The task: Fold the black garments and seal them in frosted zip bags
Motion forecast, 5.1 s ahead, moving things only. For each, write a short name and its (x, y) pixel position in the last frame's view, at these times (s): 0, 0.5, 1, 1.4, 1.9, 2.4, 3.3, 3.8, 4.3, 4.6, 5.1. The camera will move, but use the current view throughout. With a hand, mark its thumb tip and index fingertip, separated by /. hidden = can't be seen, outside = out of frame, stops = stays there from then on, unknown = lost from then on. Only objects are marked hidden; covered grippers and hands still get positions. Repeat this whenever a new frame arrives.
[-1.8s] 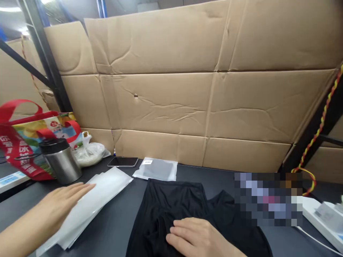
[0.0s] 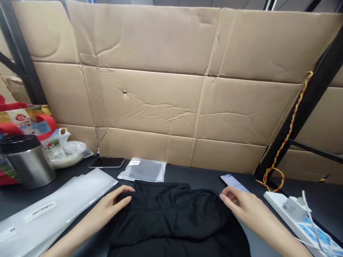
black garment: (173, 216) (171, 219) (169, 231) (166, 218) (172, 220) (168, 217) (168, 231) stops
black garment: (146, 170) (146, 170) (146, 170) (146, 170) (146, 170) (146, 170) (155, 170) (160, 198) (173, 194) (171, 195) (163, 200)
frosted zip bag: (144, 170) (144, 170) (144, 170) (144, 170) (144, 170) (144, 170) (150, 169) (161, 198) (170, 196) (169, 197) (162, 200)
left hand: (131, 195)/(134, 193) (118, 208)/(126, 205) (107, 248)/(119, 232) (127, 186)/(131, 184) (141, 217)/(151, 195) (142, 218)/(151, 196) (133, 205)/(140, 188) (136, 204)/(140, 183) (141, 216)/(149, 211) (144, 220)/(149, 212) (130, 216)/(138, 212)
right hand: (222, 193)/(222, 197) (220, 205)/(221, 212) (205, 201)/(202, 203) (185, 179)/(184, 184) (199, 194)/(197, 188) (189, 227)/(187, 201) (133, 176)/(136, 169) (180, 202)/(162, 190) (153, 222)/(150, 220) (159, 216)/(155, 220) (194, 200)/(188, 200)

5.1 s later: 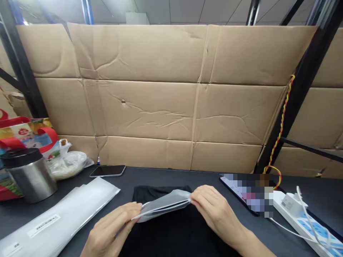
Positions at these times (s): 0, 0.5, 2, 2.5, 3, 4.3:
black garment: (165, 203) (167, 204) (164, 223) (164, 225) (168, 212) (171, 215)
frosted zip bag: (164, 203) (167, 204) hidden hidden (79, 203) (79, 203)
right hand: (195, 202)/(189, 203) (196, 202)/(192, 197) outside/(162, 230) (170, 231)/(163, 231) (183, 212)/(178, 210) (206, 203)/(205, 195)

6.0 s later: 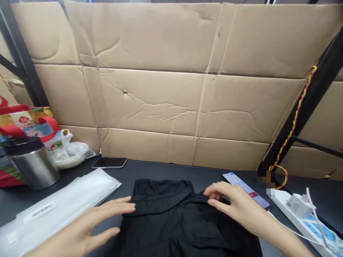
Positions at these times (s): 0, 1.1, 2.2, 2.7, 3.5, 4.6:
black garment: (174, 223) (171, 213) (177, 209) stops
left hand: (116, 235)/(127, 213) (149, 201)/(155, 185) (133, 181)/(141, 176) (133, 181)/(141, 176) (133, 182)/(141, 176) (135, 179)/(141, 175)
right hand: (212, 201)/(207, 200) (191, 199)/(185, 185) (216, 185)/(207, 180) stops

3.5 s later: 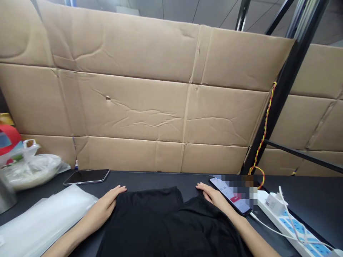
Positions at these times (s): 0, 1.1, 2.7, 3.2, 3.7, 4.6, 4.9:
black garment: (165, 223) (165, 223) (160, 243) (162, 237) (164, 231) (166, 225) (166, 225)
right hand: (204, 193)/(196, 188) (203, 192)/(196, 188) (196, 238)/(194, 236) unknown

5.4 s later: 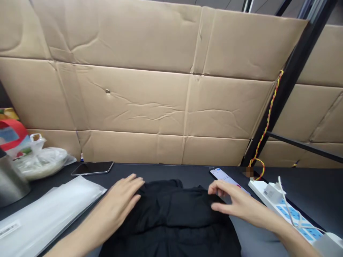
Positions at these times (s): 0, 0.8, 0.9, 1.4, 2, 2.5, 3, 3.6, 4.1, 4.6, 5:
black garment: (173, 212) (173, 211) (173, 209) (167, 208) (151, 211) (159, 205) (159, 204) (149, 209) (141, 207) (138, 211) (134, 210)
left hand: (138, 200)/(144, 185) (182, 208)/(189, 192) (182, 208)/(189, 192) (173, 214)/(177, 197) (130, 226)/(140, 204) (138, 227)/(154, 208) (151, 230)/(165, 210) (113, 209)/(117, 205) (116, 207)/(114, 207) (122, 219)/(123, 211) (121, 233)/(124, 227)
right hand: (216, 203)/(210, 197) (218, 197)/(208, 195) (218, 196)/(208, 190) (181, 209)/(167, 192) (169, 210)/(161, 204) (184, 189)/(191, 198) (180, 190)/(187, 199) (177, 188)/(180, 189) (120, 221)/(112, 213) (144, 190)/(138, 182) (128, 191)/(124, 189)

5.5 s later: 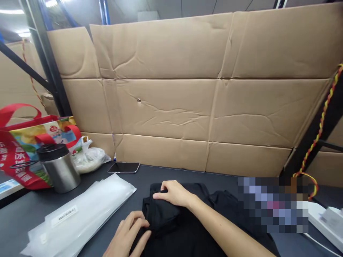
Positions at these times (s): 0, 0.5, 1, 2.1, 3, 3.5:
black garment: (162, 213) (159, 215) (154, 217) (215, 186) (191, 217) hidden
frosted zip bag: (91, 201) (91, 201) (91, 201) (168, 208) (166, 203) (177, 197)
left hand: (148, 230)/(150, 230) (149, 220)/(146, 230) (149, 212)/(146, 221) (181, 222)/(177, 229) (184, 211)/(185, 223) (187, 211)/(187, 223)
right hand: (154, 195)/(161, 193) (168, 236)/(158, 199) (154, 241)/(152, 197) (217, 183)/(212, 172) (181, 237)/(169, 219) unknown

